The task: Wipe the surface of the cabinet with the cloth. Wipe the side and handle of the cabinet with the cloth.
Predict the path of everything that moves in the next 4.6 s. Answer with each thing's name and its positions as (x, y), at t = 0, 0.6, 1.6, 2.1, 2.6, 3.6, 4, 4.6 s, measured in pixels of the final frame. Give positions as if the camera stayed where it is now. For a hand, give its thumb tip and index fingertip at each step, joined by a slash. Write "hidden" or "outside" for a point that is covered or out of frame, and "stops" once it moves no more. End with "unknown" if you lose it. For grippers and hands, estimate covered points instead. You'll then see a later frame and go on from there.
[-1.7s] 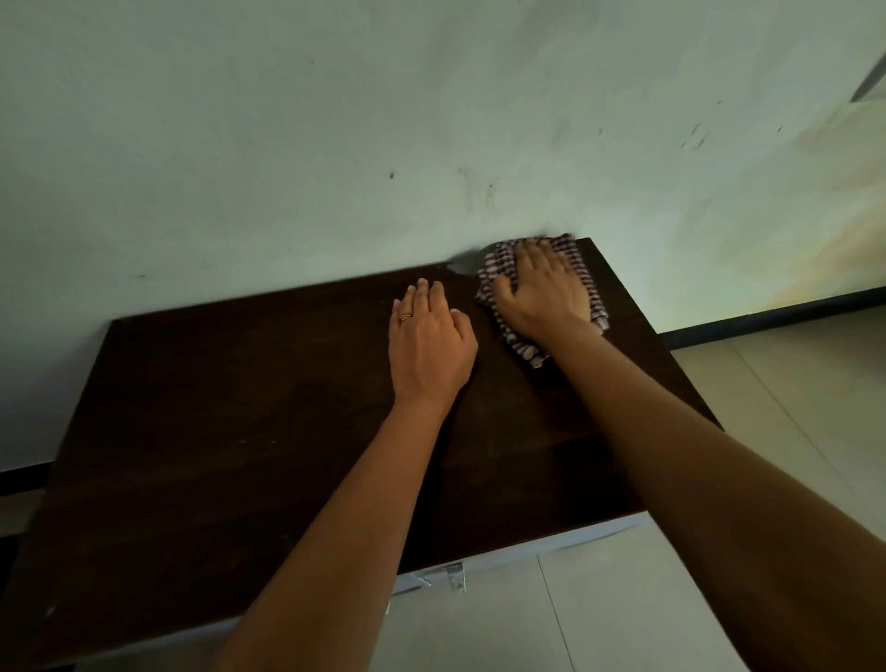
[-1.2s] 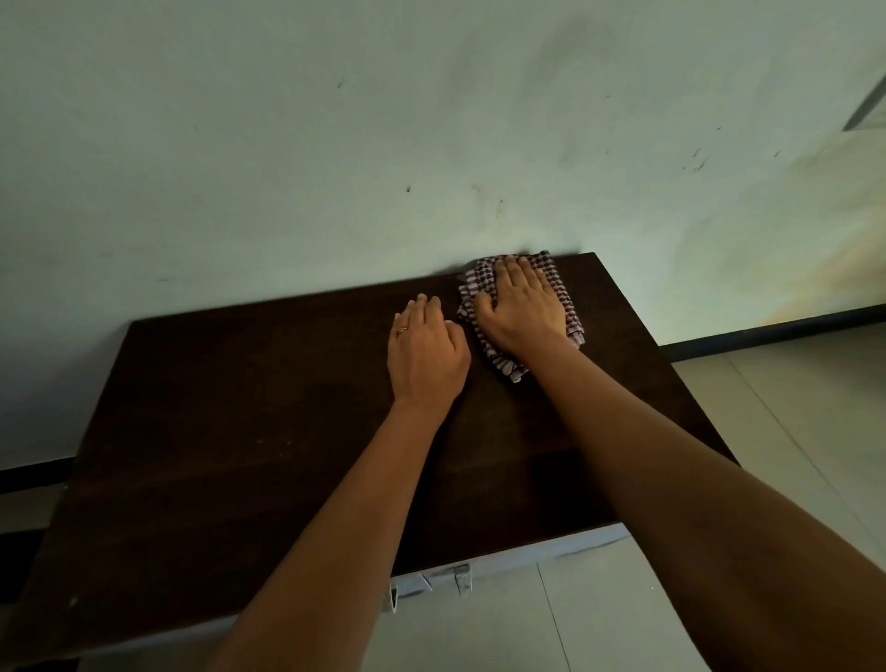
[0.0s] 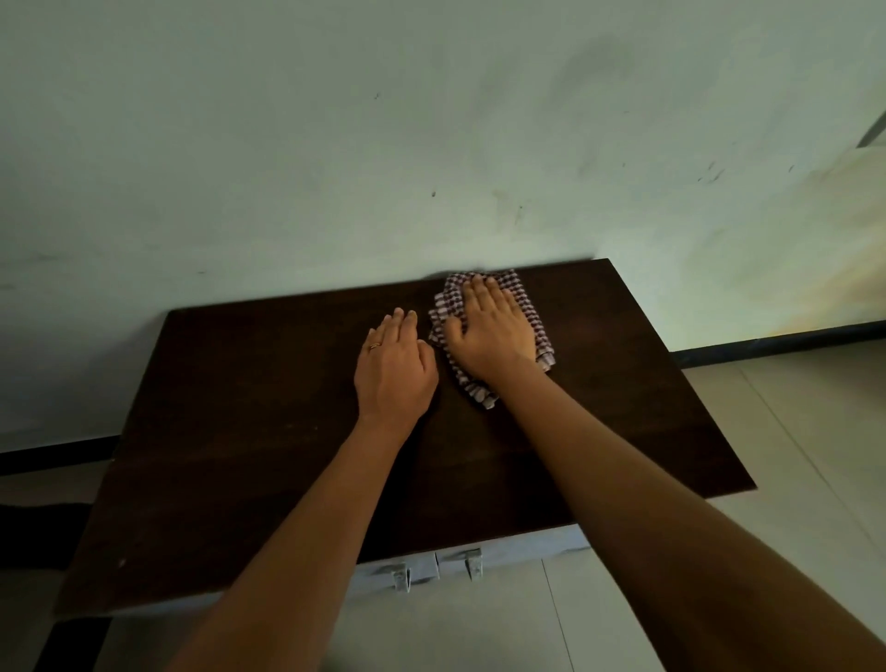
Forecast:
checkered cloth: (491, 334) (493, 343) (403, 380) (337, 447) (394, 506) outside outside (400, 610)
left hand: (420, 337)/(407, 308) (397, 355)/(385, 323) (295, 408)/(281, 373) (220, 473)/(203, 438) (263, 519)/(249, 482) (310, 540)/(289, 495) (311, 538)/(294, 490) (308, 538)/(298, 487)
right hand: (452, 314)/(471, 278) (454, 323)/(478, 285) (356, 365)/(377, 317) (275, 446)/(295, 382) (333, 501)/(346, 429) (508, 670)/(482, 637) (435, 620)/(429, 610) (396, 576)/(424, 572)

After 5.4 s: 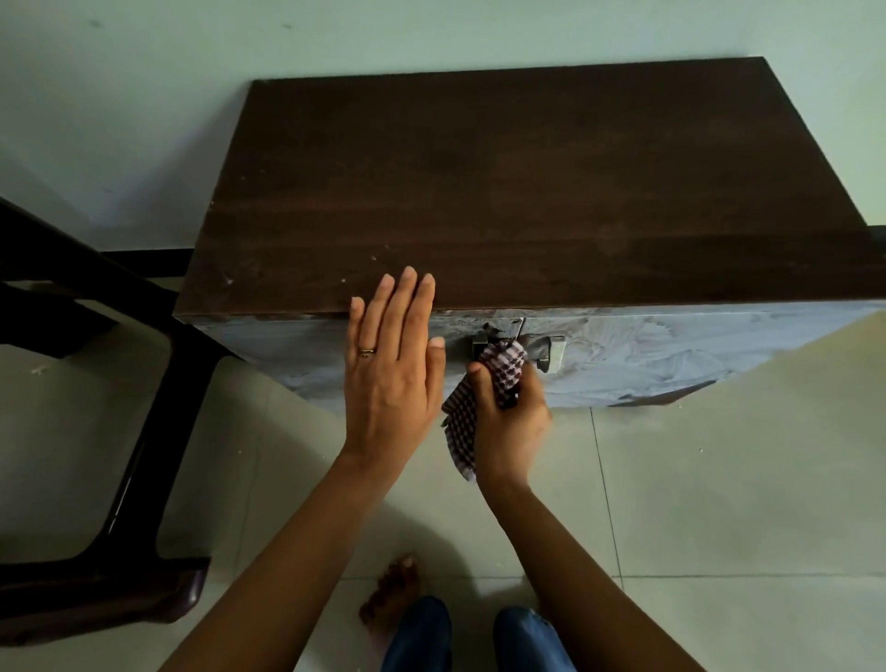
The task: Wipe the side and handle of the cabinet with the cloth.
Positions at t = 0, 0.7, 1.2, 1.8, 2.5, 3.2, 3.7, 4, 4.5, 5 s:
checkered cloth: (482, 398) (537, 429) (558, 394) (533, 398) (531, 390) (528, 388) (544, 399) (561, 357) (539, 366) (471, 375)
left hand: (429, 328)/(416, 274) (460, 334)/(456, 274) (489, 336)/(486, 275) (493, 338)/(491, 274) (485, 337)/(491, 276) (461, 336)/(462, 276) (449, 336)/(449, 276) (452, 337)/(450, 277) (450, 339)/(450, 278) (428, 341)/(430, 281)
right hand: (477, 364)/(493, 365) (553, 399)/(577, 393) (574, 357)/(589, 364) (546, 344)/(576, 344) (527, 375)/(559, 370) (550, 327)/(572, 346) (555, 391)/(574, 378) (536, 374)/(557, 343) (526, 399)/(530, 354) (463, 385)/(469, 346)

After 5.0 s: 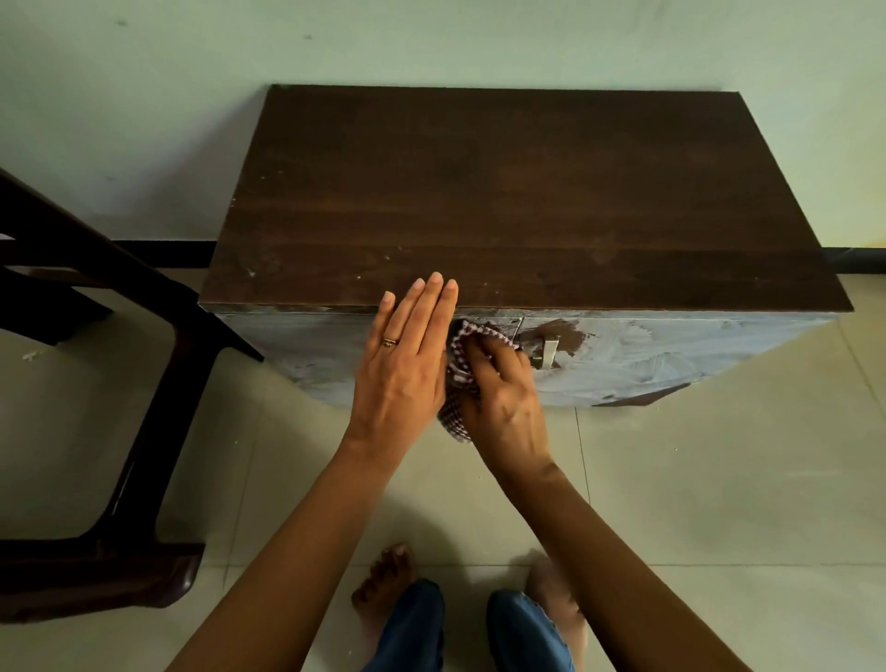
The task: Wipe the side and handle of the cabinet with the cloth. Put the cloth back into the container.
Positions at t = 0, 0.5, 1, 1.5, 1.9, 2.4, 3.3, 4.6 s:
checkered cloth: (472, 369) (468, 380) (467, 408) (470, 383) (468, 419) (431, 391) outside outside
left hand: (435, 336)/(440, 282) (426, 338)/(436, 281) (428, 338)/(438, 282) (427, 339)/(437, 282) (425, 345)/(438, 284) (322, 341)/(312, 306) outside outside
right hand: (465, 378)/(471, 343) (458, 406)/(459, 371) (470, 411)/(470, 378) (478, 395)/(477, 348) (469, 422)/(466, 383) (470, 371)/(450, 353) outside outside

